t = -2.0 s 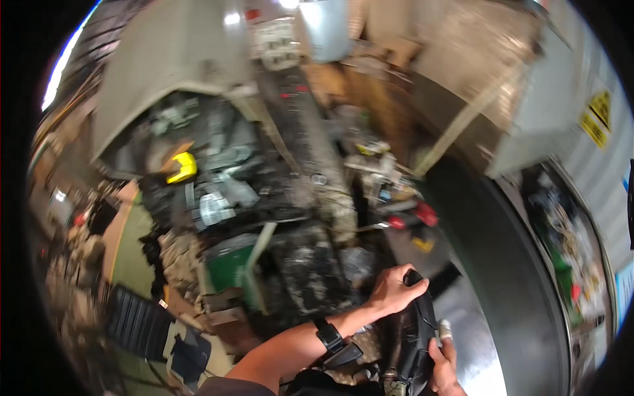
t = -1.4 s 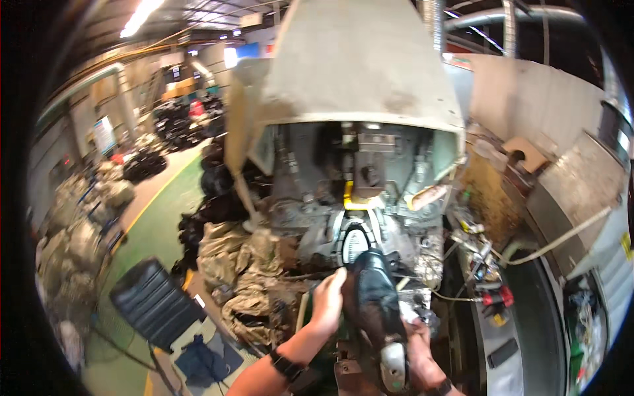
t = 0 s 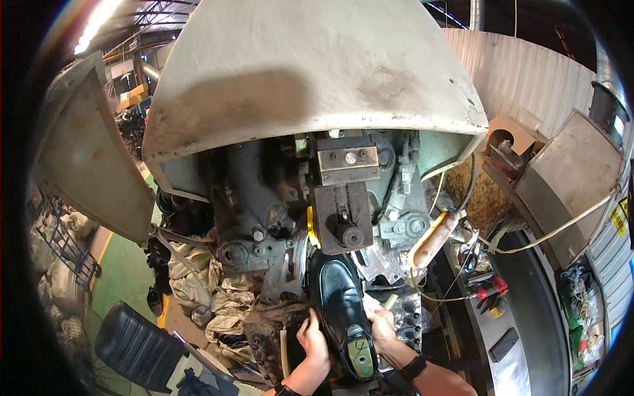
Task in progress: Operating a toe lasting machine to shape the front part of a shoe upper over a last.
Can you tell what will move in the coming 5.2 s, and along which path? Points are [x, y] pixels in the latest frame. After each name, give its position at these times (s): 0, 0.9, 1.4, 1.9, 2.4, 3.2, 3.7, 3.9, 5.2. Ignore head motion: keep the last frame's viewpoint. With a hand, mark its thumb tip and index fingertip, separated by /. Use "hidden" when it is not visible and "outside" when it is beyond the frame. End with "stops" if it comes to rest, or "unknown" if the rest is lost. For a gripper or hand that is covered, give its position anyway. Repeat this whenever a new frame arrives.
black leather shoe on green last: [342, 312] [344, 313] [342, 312] [345, 307] [345, 307] [344, 304] [347, 306] [342, 293] [349, 303]
left hand: [311, 309]/[325, 312] [311, 309]/[325, 313] [310, 308]/[324, 308] [271, 389]/[269, 387] [268, 366]/[264, 362] [316, 317]/[335, 312] [324, 314]/[329, 308] [376, 338]/[331, 317] [367, 336]/[362, 323]
right hand: [361, 308]/[356, 300] [362, 301]/[358, 297] [364, 302]/[360, 298] [424, 358]/[425, 361] [422, 343]/[423, 346] [371, 311]/[350, 317] [375, 319]/[367, 322] [383, 351]/[393, 347] [384, 342]/[389, 344]

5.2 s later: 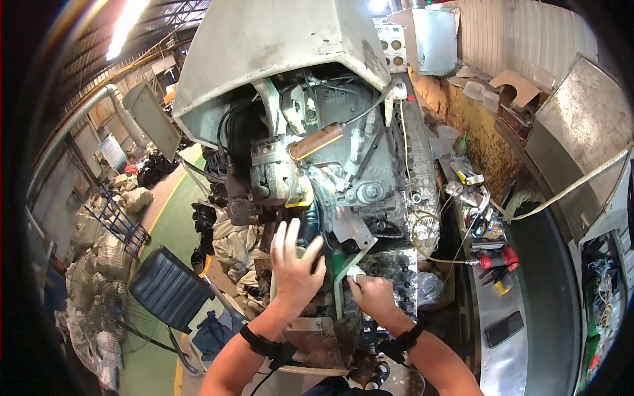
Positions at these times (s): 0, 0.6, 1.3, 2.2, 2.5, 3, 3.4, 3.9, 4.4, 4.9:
black leather shoe on green last: [311, 226] [311, 226] [311, 226] [311, 226] [311, 226] [311, 238] [295, 307] outside hidden hidden
left hand: [320, 261]/[312, 243] [336, 246]/[321, 221] [332, 260]/[304, 229] [333, 260]/[307, 230] [337, 253]/[314, 230] [296, 260]/[296, 251] [297, 276]/[298, 258] [456, 352]/[455, 355] [440, 361]/[440, 355] [527, 296]/[527, 289]
right hand: [350, 281]/[357, 286] [362, 277]/[371, 283] [363, 274]/[373, 274] [361, 272]/[378, 276] [379, 260]/[387, 250] [315, 282]/[345, 254] [317, 376]/[345, 339] outside outside outside

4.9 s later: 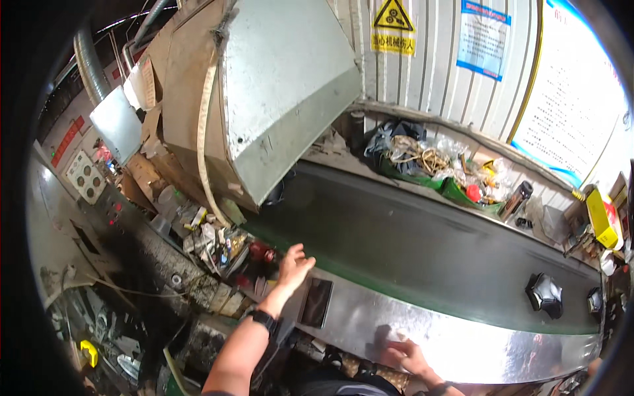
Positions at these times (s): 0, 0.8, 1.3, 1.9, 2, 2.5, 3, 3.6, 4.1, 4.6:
black leather shoe upper: [274, 192] [378, 216] [404, 218] [432, 301] [435, 317] [410, 354] [396, 335] [397, 347] [297, 393] outside
green plastic shoe last: hidden hidden hidden [346, 243] [369, 282] [384, 299] [392, 341] [399, 384] outside outside
left hand: [308, 258]/[304, 252] [290, 178]/[289, 187] [278, 195]/[270, 193] [343, 273]/[352, 255] [371, 322]/[383, 312] [387, 302]/[393, 313] [381, 286]/[375, 289] [388, 312]/[371, 309] [280, 338]/[274, 335] outside/[134, 391]
right hand: [391, 351]/[394, 338] [378, 272]/[392, 276] [413, 297]/[422, 295] [452, 333]/[447, 329] [459, 341]/[449, 336] [427, 385]/[437, 375] [382, 379]/[424, 353] outside/[406, 371] [344, 363]/[345, 349] outside

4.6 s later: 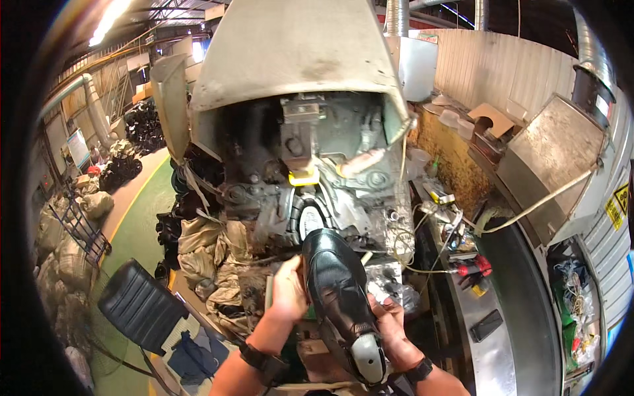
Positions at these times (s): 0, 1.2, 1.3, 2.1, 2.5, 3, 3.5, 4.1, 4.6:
black leather shoe upper: [337, 292] [320, 258] [320, 258] [321, 255] [323, 251] [322, 250] [321, 242] [315, 241] [315, 242]
green plastic shoe last: [368, 357] [326, 305] [326, 305] [325, 304] [332, 311] [329, 286] [326, 271] [318, 269] [318, 270]
left hand: [300, 251]/[323, 251] [296, 265]/[304, 266] [297, 265]/[304, 266] [293, 260]/[302, 263] [261, 303]/[255, 301] [338, 282]/[298, 256] [337, 279]/[301, 253] stops
right hand: [369, 299]/[366, 298] [335, 262]/[334, 257] [335, 261]/[334, 257] [339, 256]/[337, 255] [376, 273]/[376, 273] [365, 294]/[371, 297] stops

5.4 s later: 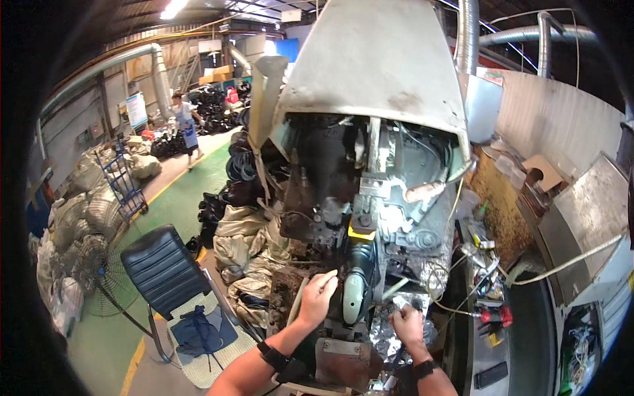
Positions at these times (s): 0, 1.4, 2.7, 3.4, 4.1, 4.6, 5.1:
black leather shoe upper: [361, 265] [348, 285] hidden hidden hidden hidden hidden
green plastic shoe last: [354, 295] [381, 315] hidden hidden hidden hidden hidden
left hand: [338, 282]/[338, 274] [335, 261]/[336, 250] outside/[429, 395] outside outside stops
right hand: [398, 311]/[398, 318] [353, 337]/[382, 310] unknown

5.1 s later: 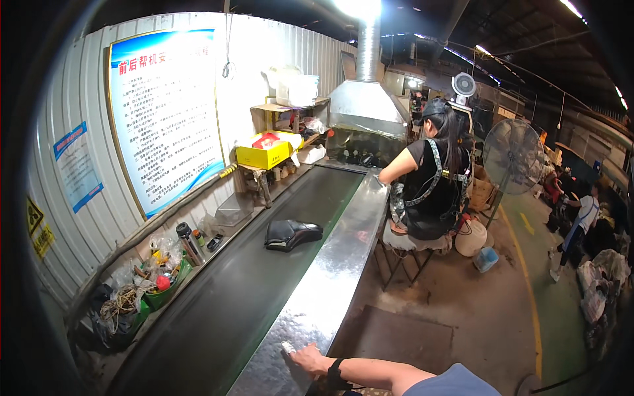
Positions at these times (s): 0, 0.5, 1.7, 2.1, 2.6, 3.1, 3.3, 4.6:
black leather shoe upper: hidden hidden hidden hidden [177, 394] [175, 389] [177, 390] outside
right hand: [300, 361]/[297, 358] [303, 363]/[296, 359] [296, 363]/[282, 348] [228, 393]/[223, 381] outside/[227, 389] [208, 391]/[212, 377] [209, 384]/[211, 369] outside/[275, 391]

